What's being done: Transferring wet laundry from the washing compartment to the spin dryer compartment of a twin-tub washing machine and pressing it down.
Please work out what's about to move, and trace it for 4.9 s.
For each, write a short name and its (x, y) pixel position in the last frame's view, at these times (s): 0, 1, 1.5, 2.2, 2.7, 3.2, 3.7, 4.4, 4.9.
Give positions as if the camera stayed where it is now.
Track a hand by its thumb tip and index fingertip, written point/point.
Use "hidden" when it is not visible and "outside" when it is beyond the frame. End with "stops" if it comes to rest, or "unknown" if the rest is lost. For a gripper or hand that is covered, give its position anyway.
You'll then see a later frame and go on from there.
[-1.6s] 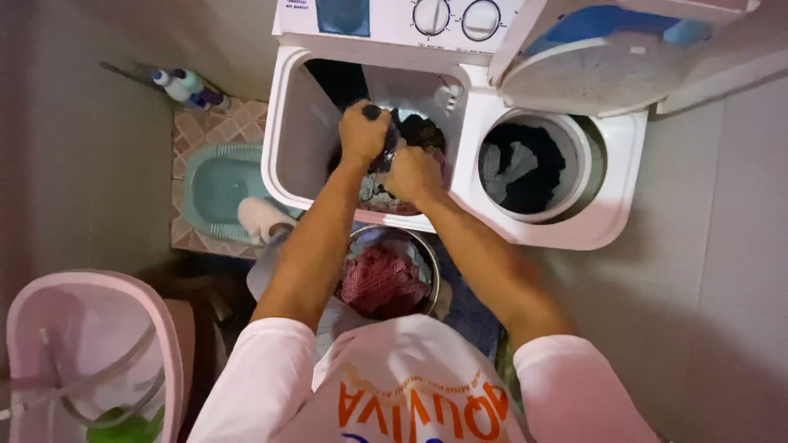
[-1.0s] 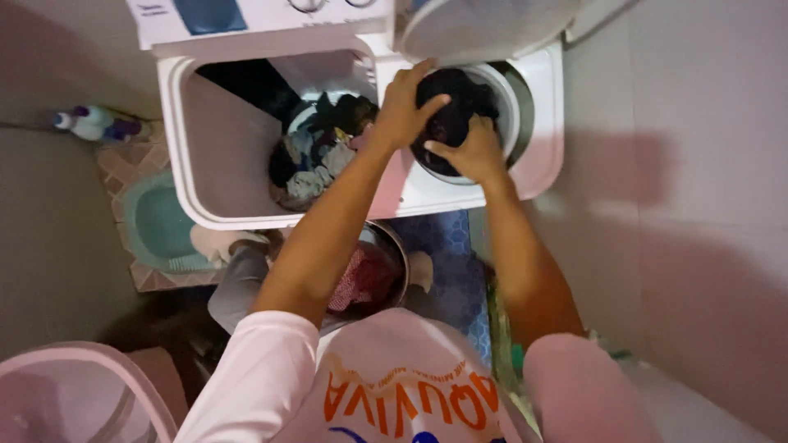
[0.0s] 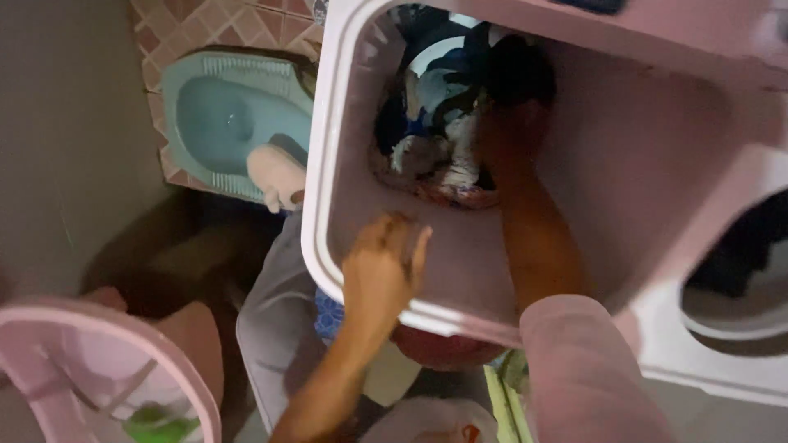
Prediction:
light grey garment: (458, 150) (438, 164) (445, 186) outside outside (549, 377) (622, 409) (536, 239) outside
left hand: (433, 232)/(413, 223) (426, 258)/(417, 273) (424, 242)/(410, 254) (535, 368)/(426, 282) outside (538, 314)/(528, 244) outside/(557, 312) (572, 191)/(551, 173) (773, 348)/outside
right hand: (446, 138)/(441, 124) (409, 157)/(409, 165) (459, 195)/(466, 174) outside (750, 372)/(769, 379) outside/(519, 330) (639, 407)/(568, 393) (491, 271)/(506, 263) (733, 362)/outside

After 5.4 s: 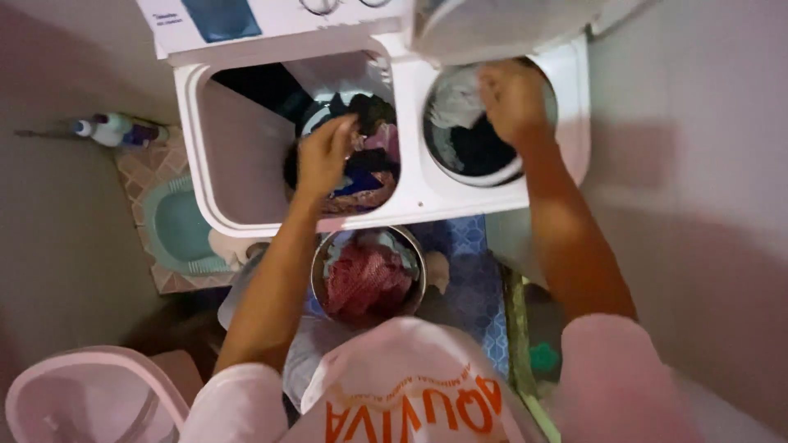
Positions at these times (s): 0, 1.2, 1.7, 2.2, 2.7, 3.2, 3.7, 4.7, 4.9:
dark brown garment: hidden (372, 170) (309, 164) (275, 181) (202, 153) (247, 144) (211, 177) (283, 162) (291, 158)
left hand: (345, 126)/(355, 118) (273, 176)/(267, 185) (267, 183)/(265, 196) (278, 173)/(279, 170) (175, 144)/(175, 150) (155, 156)/(164, 157) (121, 69)/(131, 87) (243, 170)/(233, 145) (243, 154)/(239, 142)
right hand: (483, 81)/(478, 76) (366, 193)/(363, 185) (310, 149)/(333, 143) (277, 142)/(309, 138) (202, 84)/(228, 69) (308, 2)/(325, 27) (277, 192)/(308, 165) (301, 115)/(328, 112) (267, 111)/(305, 123)

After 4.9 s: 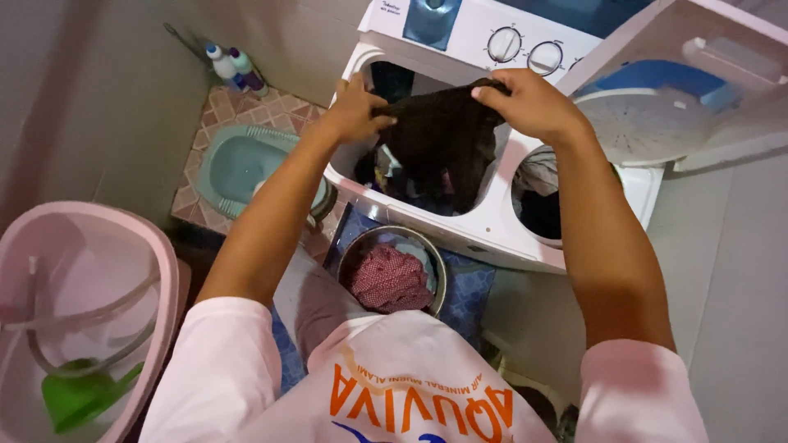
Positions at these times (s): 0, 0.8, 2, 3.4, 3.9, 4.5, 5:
dark brown garment: (441, 135) (456, 65) (436, 119) (442, 127) (539, 188) (539, 218) (539, 218)
left hand: (396, 119)/(391, 111) (426, 101)/(420, 82) (436, 133)/(444, 73) (452, 111)/(445, 108) (527, 180)/(533, 163) (381, 162)/(374, 160) (378, 163)/(372, 167)
right hand: (475, 89)/(491, 109) (491, 33)/outside (442, 128)/(453, 88) (432, 144)/(441, 139) (528, 203)/(554, 176) (437, 149)/(434, 143) (404, 181)/(410, 175)

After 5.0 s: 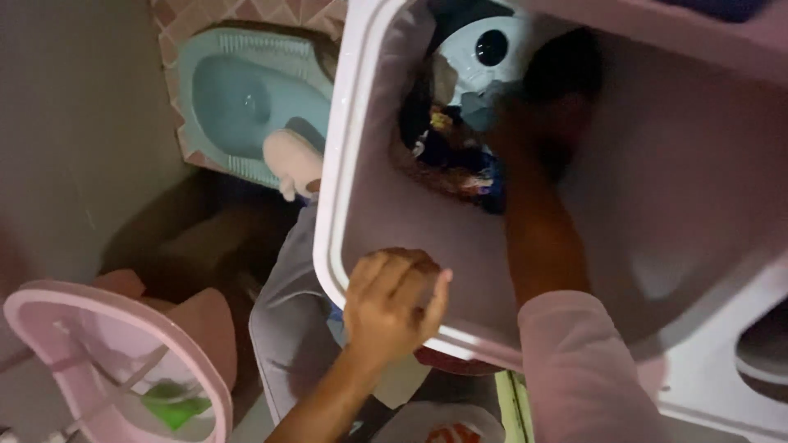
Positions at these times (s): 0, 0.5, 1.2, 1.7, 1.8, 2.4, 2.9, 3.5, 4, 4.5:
blue-grey garment: (489, 106) (465, 147) outside outside outside outside (585, 328) (588, 333) outside (575, 399)
left hand: (448, 272)/(437, 275) (449, 255)/(434, 263) (533, 362)/(519, 315) (526, 294)/(533, 260) (473, 272)/(485, 231) (466, 398)/(516, 414) (343, 194)/(339, 167) (373, 216)/(369, 183) (500, 366)/(500, 261) (538, 345)/(616, 349)
right hand: (483, 113)/(494, 97) (481, 152)/(483, 134) unknown

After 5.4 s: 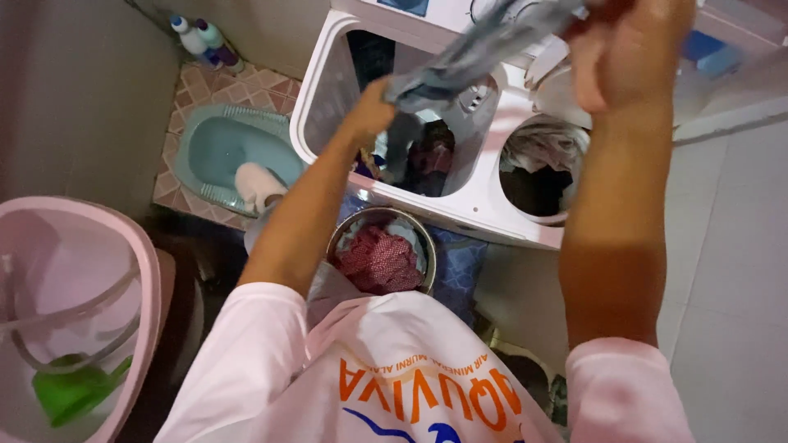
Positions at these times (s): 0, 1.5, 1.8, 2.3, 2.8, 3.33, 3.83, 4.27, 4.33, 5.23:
blue-grey garment: (462, 62) (418, 80) (423, 107) (397, 122) (552, 161) (561, 195) stops
dark underwear with blue waistband: hidden hidden hidden hidden (416, 193) (416, 193) (416, 193) (415, 190) (416, 172) (422, 97)
left hand: (405, 108)/(416, 86) (410, 70)/(415, 65) (407, 68)/(405, 64) (400, 69)/(403, 92) (503, 137)/(505, 128) (372, 140)/(368, 140) (353, 144)/(346, 151) (358, 134)/(348, 146) (360, 131)/(350, 145) (343, 105)/(348, 98)
right hand: outside (409, 107)/(438, 50) (431, 121)/(414, 124) (393, 136)/(406, 132) (538, 171)/(574, 169) (492, 146)/(492, 140) (400, 154)/(409, 148) (408, 168)/(410, 168) (405, 150)/(409, 149) (496, 47)/(493, 28)

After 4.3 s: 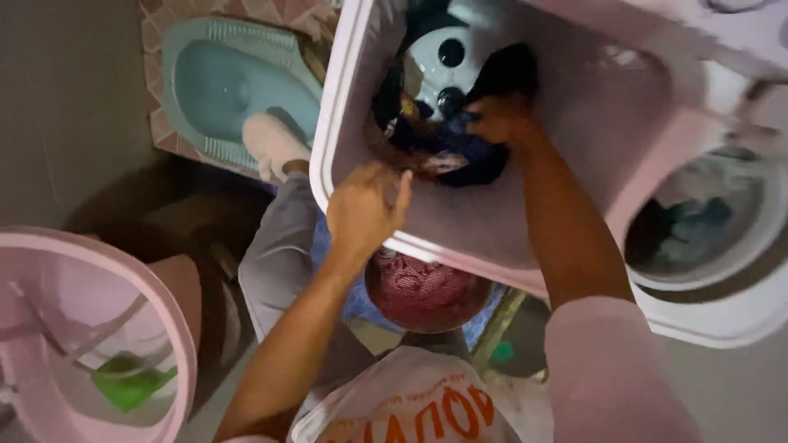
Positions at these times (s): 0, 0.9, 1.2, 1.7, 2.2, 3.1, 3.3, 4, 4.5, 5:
light grey garment: (696, 181) (696, 181) (696, 181) (696, 181) (696, 181) (696, 181) (696, 181) (696, 181) (696, 181) (639, 164)
dark underwear with blue waistband: (474, 148) (541, 213) (555, 219) outside (584, 332) (547, 300) (519, 251) (710, 274) (657, 257) (599, 243)
left hand: (409, 178)/(392, 193) (382, 140)/(389, 122) (366, 101)/(373, 87) (533, 346)/(467, 185) (547, 335)/(594, 269) (527, 308)/(550, 217) (581, 225)/(568, 197) (685, 242)/(693, 195) (621, 246)/(630, 229) (597, 231)/(639, 177)
right hand: (462, 117)/(465, 108) outside outside/(752, 212) (686, 386)/(744, 404) (643, 280)/(635, 233) (507, 264)/(492, 262) (468, 227)/(475, 218) (682, 279)/(761, 246) (663, 263)/(698, 221) (633, 199)/(662, 162)

